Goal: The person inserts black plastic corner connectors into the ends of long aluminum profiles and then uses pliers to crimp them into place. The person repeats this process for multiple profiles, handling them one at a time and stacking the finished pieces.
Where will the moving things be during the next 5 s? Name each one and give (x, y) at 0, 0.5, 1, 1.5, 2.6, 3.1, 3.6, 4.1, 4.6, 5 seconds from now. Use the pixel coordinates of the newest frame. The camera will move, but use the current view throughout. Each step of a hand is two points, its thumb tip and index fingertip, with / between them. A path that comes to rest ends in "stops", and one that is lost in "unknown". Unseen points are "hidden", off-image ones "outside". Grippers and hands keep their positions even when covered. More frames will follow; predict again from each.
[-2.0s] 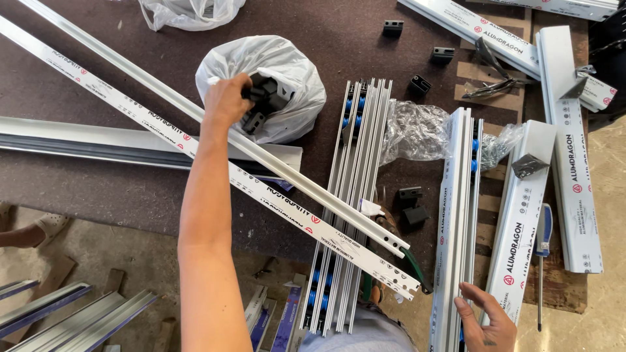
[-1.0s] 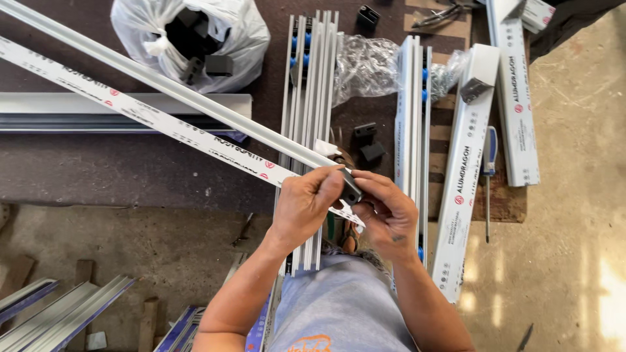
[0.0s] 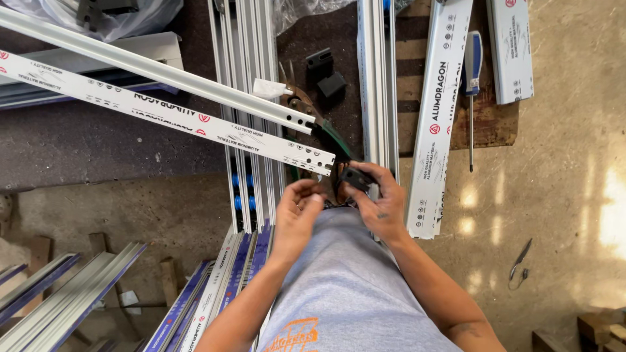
black plastic corner connector: (357, 179) (339, 170) (337, 168) (337, 166) (347, 167) (351, 105) (304, 37) (289, 41) stops
white plastic bag of black connectors: (103, 14) (103, 14) (103, 14) (103, 14) (103, 14) (103, 14) (103, 14) outside outside outside
left hand: (319, 195)/(314, 180) (296, 161)/(310, 157) (300, 162)/(313, 155) (299, 161)/(306, 153) (290, 160)/(303, 153) (301, 185)/(303, 172) (181, 157)/(177, 136) (104, 31)/(96, 8) (92, 5)/outside (149, 43)/outside
right hand: (348, 188)/(357, 166) (331, 180)/(341, 163) (329, 179)/(341, 164) (330, 179)/(344, 156) (355, 177)/(365, 163) (362, 113)/(366, 95) (315, 43)/(308, 18) (133, 30)/outside outside (160, 33)/outside

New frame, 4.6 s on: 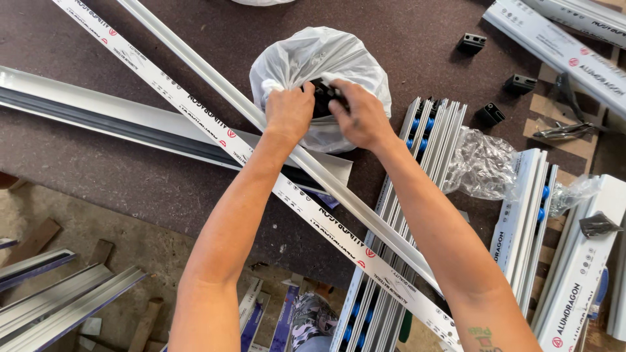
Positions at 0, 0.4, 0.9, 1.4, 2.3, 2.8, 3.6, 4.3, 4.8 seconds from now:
white plastic bag of black connectors: (320, 83) (325, 92) (331, 93) (333, 94) (340, 99) stops
left hand: (303, 109)/(304, 95) (334, 158)/(334, 114) (339, 140)/(345, 114) (323, 111)/(324, 104) (314, 80)/(304, 77) (322, 130)/(311, 125) (317, 113)/(321, 104) (315, 117)/(316, 112) (318, 125)/(315, 118)
right hand: (333, 106)/(335, 82) (358, 163)/(368, 97) (368, 166)/(377, 139) (365, 146)/(372, 112) (327, 131)/(326, 127) (327, 131)/(323, 115) (313, 151)/(323, 118) (322, 122)/(315, 124) (323, 127)/(324, 121)

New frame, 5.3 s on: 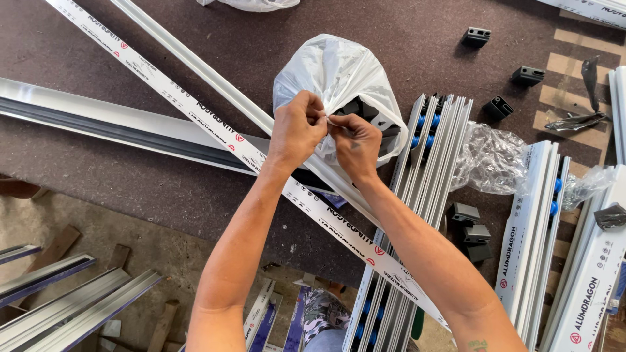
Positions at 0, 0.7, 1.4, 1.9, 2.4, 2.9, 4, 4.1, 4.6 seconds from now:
left hand: (323, 118)/(319, 109) (328, 117)/(327, 105) (327, 114)/(324, 106) (330, 117)/(329, 111) (330, 128)/(322, 125) (335, 132)/(319, 139) (327, 118)/(326, 114) (326, 119)/(322, 111) (327, 118)/(317, 111)
right hand: (329, 124)/(328, 119) (330, 122)/(328, 115) (334, 119)/(329, 116) (342, 117)/(337, 119) (340, 123)/(338, 117) (338, 107)/(338, 111) (336, 124)/(335, 118) (336, 123)/(340, 115) (335, 117)/(351, 116)

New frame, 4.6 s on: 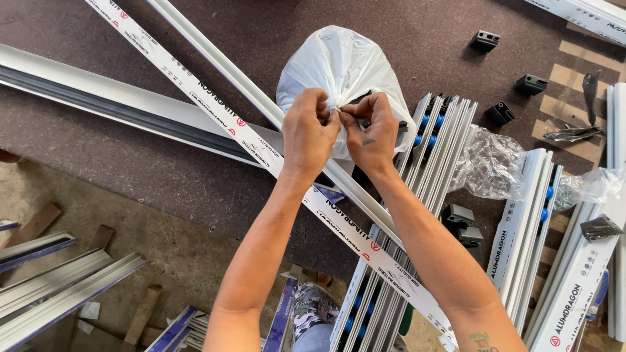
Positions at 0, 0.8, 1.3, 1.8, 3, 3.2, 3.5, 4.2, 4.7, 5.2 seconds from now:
left hand: (337, 112)/(327, 103) (338, 110)/(319, 105) (340, 113)/(326, 113) (336, 107)/(316, 110) (336, 95)/(314, 83) (336, 95)/(319, 82) (335, 98)/(322, 83) (335, 97)/(341, 86) (336, 99)/(341, 86) (336, 101)/(342, 91)
right hand: (344, 111)/(361, 111) (345, 113)/(352, 105) (343, 109)/(342, 109) (344, 110)/(342, 109) (354, 100)/(355, 94) (347, 99)/(348, 89) (343, 99)/(350, 84) (347, 93)/(368, 76) stops

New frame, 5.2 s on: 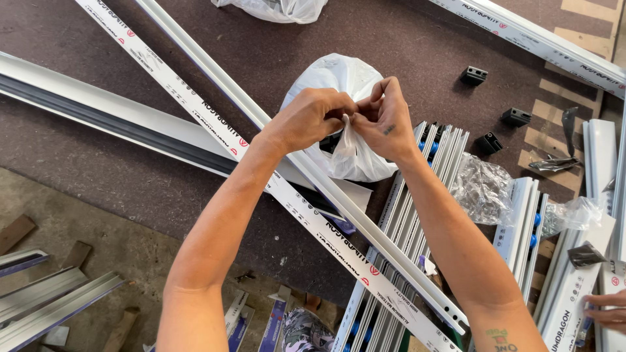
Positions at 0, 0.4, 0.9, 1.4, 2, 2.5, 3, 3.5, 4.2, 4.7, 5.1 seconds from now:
left hand: (343, 124)/(350, 114) (345, 122)/(347, 118) (339, 118)/(334, 111) (343, 115)/(332, 108) (345, 110)/(331, 102) (343, 118)/(351, 106) (344, 121)/(349, 110) (350, 111)/(353, 101) (342, 107)/(342, 107) (347, 111)/(348, 102) (345, 110)/(338, 104)
right hand: (355, 114)/(373, 97) (356, 118)/(371, 101) (352, 115)/(375, 108) (350, 117)/(371, 113) (347, 115)/(362, 105) (357, 108)/(376, 102) (356, 109)/(378, 97) (359, 109)/(381, 93) (346, 134)/(350, 106) (361, 102)/(353, 107) (363, 98)/(357, 103)

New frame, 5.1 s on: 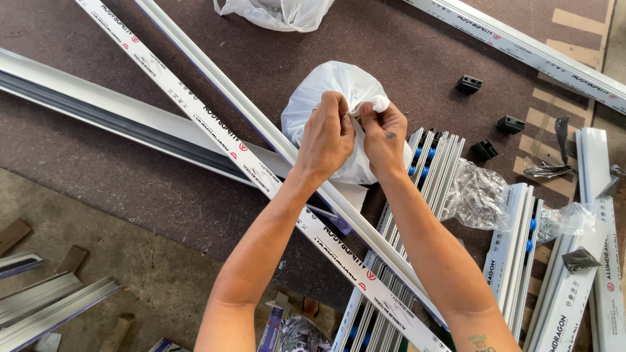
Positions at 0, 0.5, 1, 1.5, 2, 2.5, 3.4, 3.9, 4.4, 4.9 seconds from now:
left hand: (349, 115)/(342, 109) (357, 121)/(354, 107) (354, 116)/(355, 110) (353, 117)/(347, 119) (355, 118)/(357, 128) (349, 128)/(357, 116) (353, 120)/(353, 126) (345, 126)/(349, 112) (352, 124)/(352, 121) (351, 128)/(351, 128)
right hand: (366, 103)/(361, 108) (370, 104)/(364, 109) (373, 104)/(366, 109) (375, 121)/(385, 99) (359, 124)/(357, 117) (358, 124)/(356, 117) (360, 118)/(359, 118) (357, 121)/(358, 118) (357, 122)/(358, 119) (360, 127)/(358, 123)

